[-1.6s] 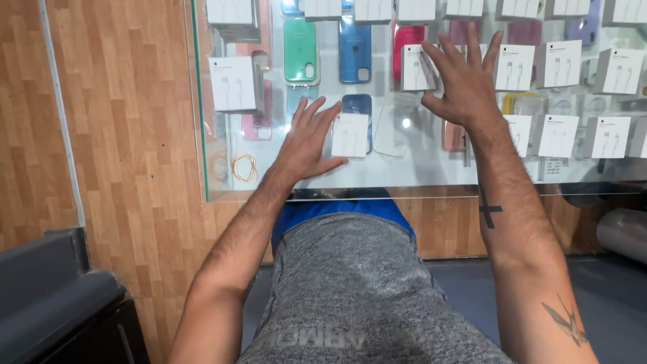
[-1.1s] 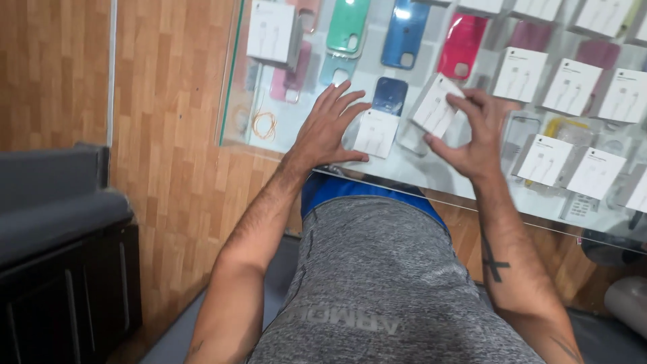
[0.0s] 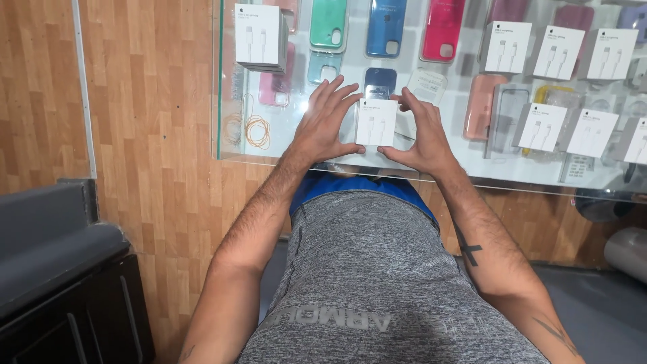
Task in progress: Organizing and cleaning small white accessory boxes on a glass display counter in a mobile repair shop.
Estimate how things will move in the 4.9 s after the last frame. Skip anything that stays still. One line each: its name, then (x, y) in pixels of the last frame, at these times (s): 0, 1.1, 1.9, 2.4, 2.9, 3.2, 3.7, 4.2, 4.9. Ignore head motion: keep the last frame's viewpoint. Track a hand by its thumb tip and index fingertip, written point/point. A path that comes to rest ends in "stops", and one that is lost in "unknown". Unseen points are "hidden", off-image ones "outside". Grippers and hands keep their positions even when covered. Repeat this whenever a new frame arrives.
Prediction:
white cable box: (541, 127) (541, 127) (469, 129) (379, 124) (379, 125) (377, 124) (377, 124) (377, 124) hidden
white cable box: (591, 132) (591, 132) (591, 132) (591, 132) (591, 132) (591, 132) (538, 128) (474, 128) (386, 126)
right hand: (379, 148)/(404, 89) (458, 145)/(490, 102) (463, 156)/(492, 110) (382, 150)/(403, 93) (380, 154)/(401, 95) (444, 141)/(481, 98) (520, 138)/(549, 123) (460, 156)/(482, 115) (386, 150)/(393, 95)

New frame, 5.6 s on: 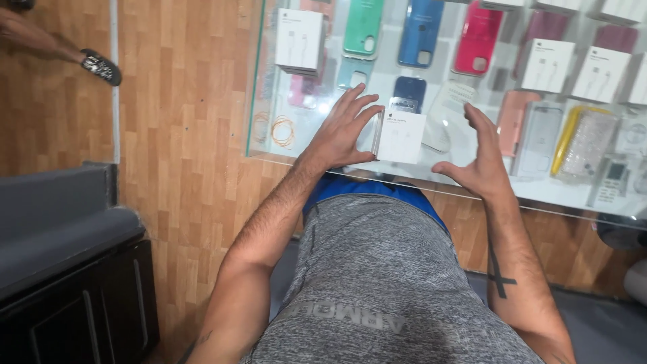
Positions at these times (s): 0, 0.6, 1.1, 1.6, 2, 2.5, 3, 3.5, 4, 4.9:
white cable box: (401, 136) (311, 131) (298, 131) stops
white cable box: hidden hidden hidden hidden outside outside (448, 66) (460, 133) (460, 149) hidden
white cable box: (547, 66) (547, 66) (547, 66) (547, 66) (547, 66) (547, 66) (547, 66) (522, 87) (502, 114) (450, 152)
left hand: (373, 156)/(383, 108) (302, 150)/(297, 104) (293, 157)/(288, 103) (309, 164)/(288, 123) (431, 5)/outside outside (424, 97)/(439, 42) (435, 156)/(452, 108) (431, 171)/(448, 118) (425, 172)/(443, 117)
right hand: (429, 171)/(469, 105) (433, 153)/(457, 111) (430, 148)/(457, 110) (444, 132)/(461, 110) (477, 134)/(476, 123) (482, 144)/(480, 135) (498, 125)/(502, 112) (522, 111)/(539, 86) (500, 144)/(527, 89) (449, 176)/(461, 124)

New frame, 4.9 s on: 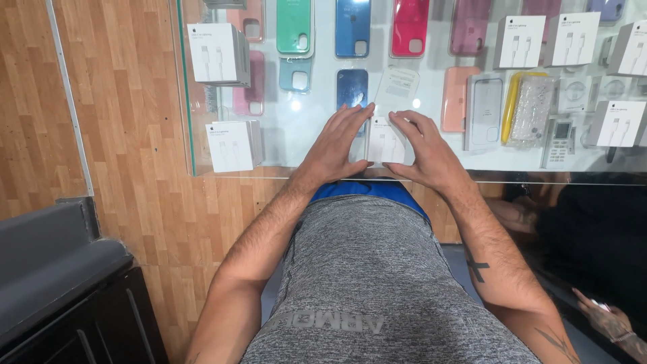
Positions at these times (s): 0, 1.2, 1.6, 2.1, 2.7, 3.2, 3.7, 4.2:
white cable box: hidden (368, 64) (400, 63) (402, 127) (390, 133) (391, 134) (391, 134) hidden
white cable box: outside outside outside outside outside outside (406, 76) (394, 131)
left hand: (370, 163)/(372, 108) (355, 163)/(360, 112) (358, 157)/(366, 106) (364, 153)/(372, 101) (365, 158)/(371, 100) (367, 161)/(370, 103) (366, 159)/(369, 106) (368, 154)/(371, 106)
right hand: (390, 164)/(387, 112) (371, 78)/(367, 40) (407, 93)/(411, 49) (411, 157)/(426, 100) (418, 122)/(443, 64) (407, 13)/outside (405, 113)/(405, 37) (395, 161)/(397, 107)

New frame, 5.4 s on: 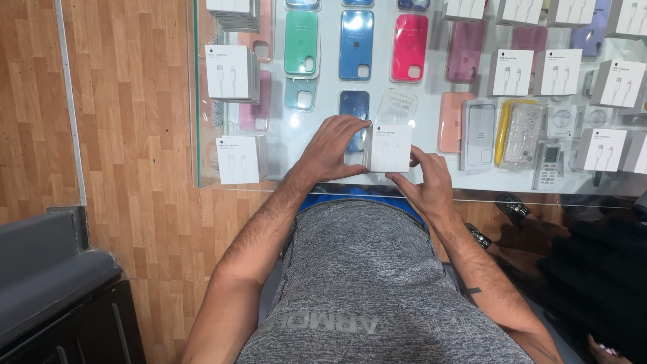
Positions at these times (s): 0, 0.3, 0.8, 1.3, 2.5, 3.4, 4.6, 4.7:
white cable box: (390, 148) (388, 145) (372, 118) (332, 36) (309, 2) stops
white cable box: (464, 8) (464, 8) (464, 8) (464, 8) (464, 8) (464, 8) (383, 132) (376, 134)
white cable box: (513, 72) (513, 72) (513, 72) (513, 72) (513, 72) (513, 72) (481, 89) (470, 100)
left hand: (365, 167)/(369, 124) (364, 168)/(366, 120) (345, 171)/(334, 144) (347, 172)/(339, 161) (343, 170)/(339, 163) (441, 68)/(446, 31) (373, 154)/(380, 105) (368, 158)/(374, 108)
right hand: (392, 173)/(409, 148) (391, 168)/(403, 157) (373, 145)/(389, 135) (337, 78)/(356, 70) (332, 51)/(345, 33) (476, 146)/(477, 137) (472, 119)/(487, 100) (462, 124)/(480, 102)

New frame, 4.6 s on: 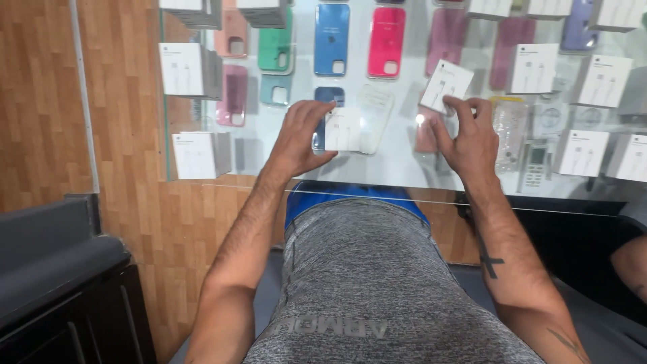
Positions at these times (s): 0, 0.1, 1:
white cable box: (447, 86) (435, 98) (343, 136)
left hand: (334, 152)/(335, 103) (328, 156)/(329, 106) (328, 158)/(321, 104)
right hand: (434, 118)/(450, 98) (423, 123)/(442, 101) (345, 160)/(345, 110)

